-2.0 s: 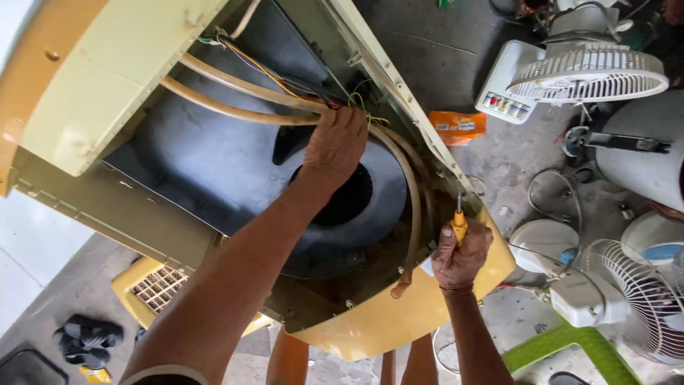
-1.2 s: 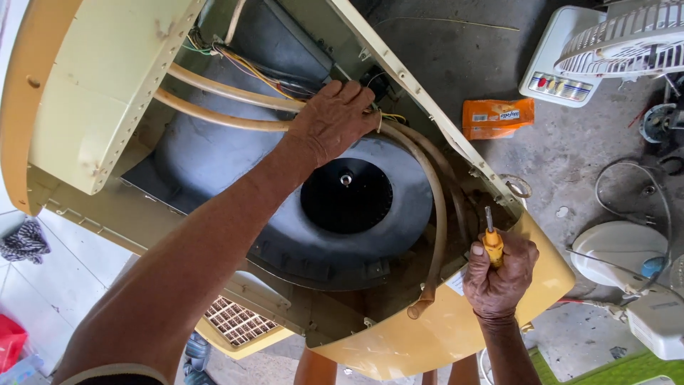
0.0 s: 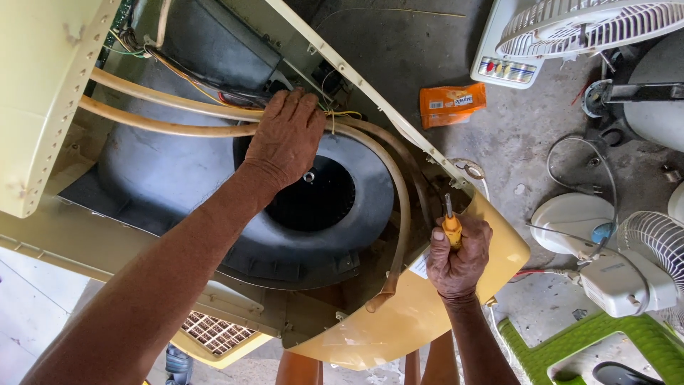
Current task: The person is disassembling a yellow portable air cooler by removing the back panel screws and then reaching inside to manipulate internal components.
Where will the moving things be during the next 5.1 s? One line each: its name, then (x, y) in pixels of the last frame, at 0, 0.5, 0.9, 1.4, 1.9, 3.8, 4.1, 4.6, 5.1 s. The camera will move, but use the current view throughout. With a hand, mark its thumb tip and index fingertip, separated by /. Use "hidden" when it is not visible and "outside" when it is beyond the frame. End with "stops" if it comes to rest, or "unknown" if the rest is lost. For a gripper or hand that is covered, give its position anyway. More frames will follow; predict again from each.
black and green cutting pliers: hidden hidden hidden hidden hidden hidden (460, 268) (374, 130) (370, 123)
left hand: (320, 129)/(320, 113) (321, 109)/(311, 85) (351, 116)/(315, 126) (324, 106)/(326, 112) (319, 113)/(333, 113) (329, 326)/(324, 298) (320, 143)/(317, 108) (326, 126)/(330, 114) (327, 129)/(332, 116)

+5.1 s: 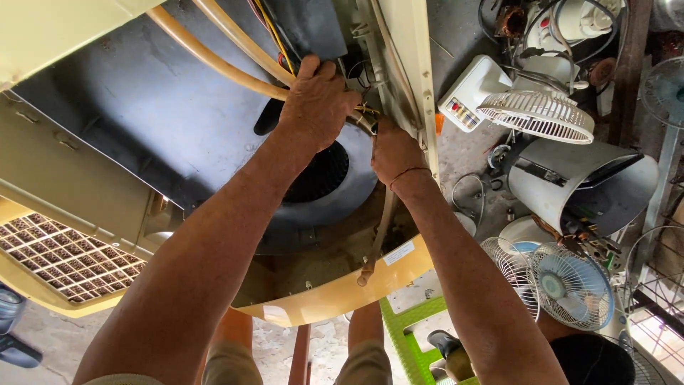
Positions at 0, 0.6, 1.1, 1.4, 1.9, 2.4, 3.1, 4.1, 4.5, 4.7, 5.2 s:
black and green cutting pliers: (372, 122) (369, 120) (377, 120) (375, 120) (370, 116) (381, 112) (533, 195) (498, 222) (456, 241) (462, 242) (457, 233)
beige rubber hose: (254, 84) (254, 84) (254, 84) (254, 84) (254, 84) (254, 84) (254, 84) (254, 84) (317, 108) (317, 128) (296, 185)
beige rubber hose with elbow end: (278, 72) (278, 72) (278, 72) (278, 72) (278, 72) (278, 72) (278, 72) (352, 89) (335, 83) stops
thin yellow wire: (366, 110) (366, 110) (366, 110) (365, 111) (364, 114) (363, 112) (374, 111) (372, 81) stops
left hand: (344, 116)/(351, 106) (344, 114)/(352, 105) (352, 107)/(347, 103) (350, 109)/(347, 108) (353, 109)/(347, 104) (351, 109)/(347, 104) (344, 109)/(352, 97) (358, 126)/(372, 112) (402, 145)/(409, 126) (394, 170)/(403, 157) (345, 247)/(369, 218)
right hand: (372, 140)/(378, 124) (365, 134)/(378, 129) (376, 147)/(380, 125) (376, 144)/(384, 117) (372, 141)/(381, 117) (368, 121)/(382, 101) (500, 183)/(526, 178) (485, 215)/(495, 204) (447, 235)/(454, 225) (452, 236)/(458, 225) (446, 230)/(453, 219)

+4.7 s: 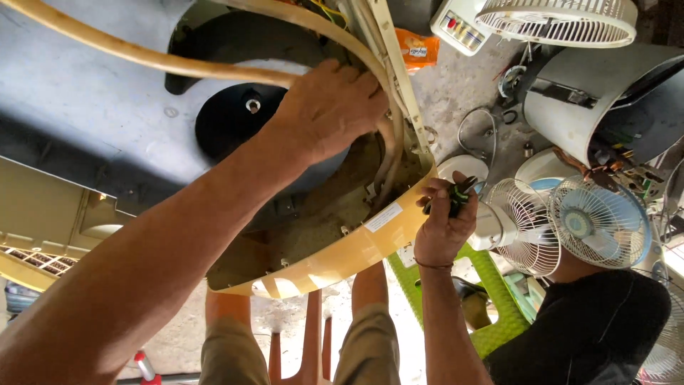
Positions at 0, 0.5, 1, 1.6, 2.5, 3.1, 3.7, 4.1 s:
black and green cutting pliers: (457, 196) (452, 185) (432, 186) (420, 184) (425, 196) (247, 195) (333, 146) (336, 110)
beige rubber hose: (246, 74) (224, 156) (168, 28) stops
left hand: (363, 116)/(372, 97) (305, 223)/(329, 184) (313, 223)/(324, 210) (364, 234)/(364, 194) (187, 227)/(131, 217) (92, 205)/(9, 184) (125, 166)/(115, 159) (129, 169)/(117, 170)
right hand: (444, 190)/(452, 175) (437, 183)/(446, 169) (417, 178)/(440, 168) (407, 177)/(427, 169) (408, 196)/(423, 181) (241, 214)/(244, 172) (321, 155)/(329, 128) (317, 115)/(342, 88)

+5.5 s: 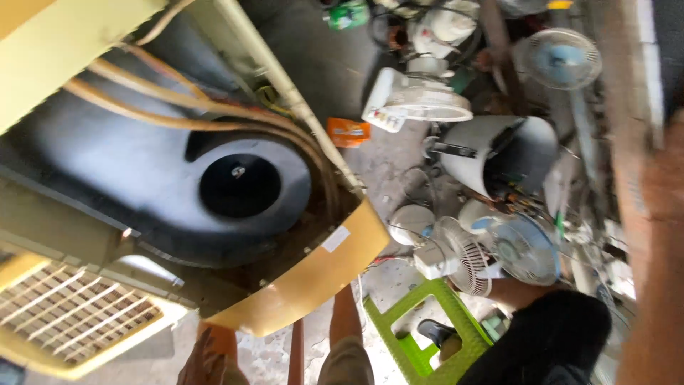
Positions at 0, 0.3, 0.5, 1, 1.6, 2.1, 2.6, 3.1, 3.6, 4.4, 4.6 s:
yellow-handled screwdriver: hidden (517, 200) (263, 200) (212, 143) (209, 145) (211, 145) (210, 144) (211, 144) (211, 143) (203, 153) (199, 154)
right hand: (679, 113)/outside (497, 239)/(505, 241) (277, 222)/(279, 196) (214, 157)/(218, 136) (209, 155)/(213, 137) (211, 155)/(216, 136) (210, 155)/(214, 137) (210, 153)/(216, 136) (210, 152)/(216, 135) (196, 165)/(210, 155) (215, 161)/(214, 151)

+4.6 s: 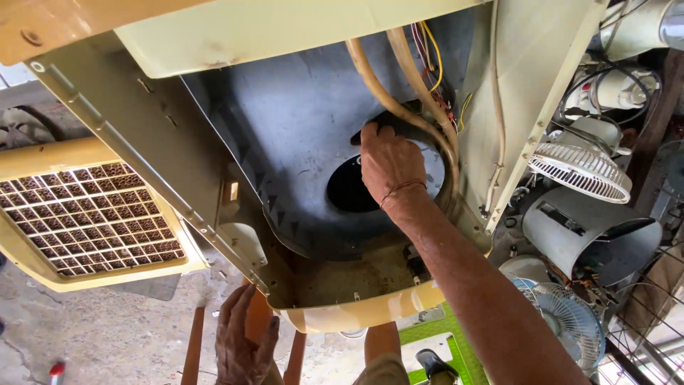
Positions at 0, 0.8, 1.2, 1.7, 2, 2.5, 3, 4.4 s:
yellow-handled screwdriver: (361, 135) (364, 140) (368, 140) (373, 141) (371, 141) (367, 142) (364, 142) (368, 138)
left hand: (273, 321)/(253, 288) (358, 157)/(380, 112) (347, 150)/(356, 116) (372, 150)/(381, 114) (379, 147)/(379, 110) (343, 146)/(341, 130) (337, 172)/(339, 161) outside/(260, 367)
right hand: (368, 147)/(373, 136) (351, 149)/(362, 137) (349, 145)/(359, 137) (370, 146)/(378, 130) (367, 146)/(375, 137) (357, 148)/(369, 131) (356, 144)/(369, 134) (361, 144)/(376, 125)

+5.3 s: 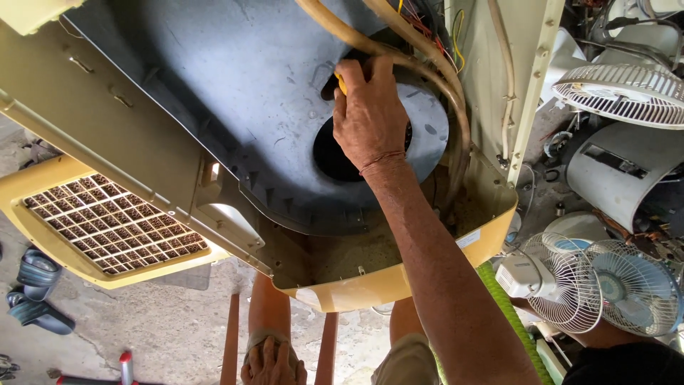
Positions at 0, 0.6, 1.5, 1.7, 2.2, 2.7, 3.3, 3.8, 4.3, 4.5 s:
yellow-handled screwdriver: (342, 83) (341, 73) (341, 81) (353, 78) (353, 76) (352, 80) (354, 77) (345, 74) (350, 82) (355, 78)
right hand: (337, 92)/(347, 68) (338, 94)/(352, 75) (344, 99)/(350, 77) (340, 84)/(364, 68) (341, 90)/(364, 64) (355, 96)/(356, 69) (335, 81)/(361, 58) (342, 88)/(352, 68) (346, 96)/(353, 70) (336, 82)/(368, 64)

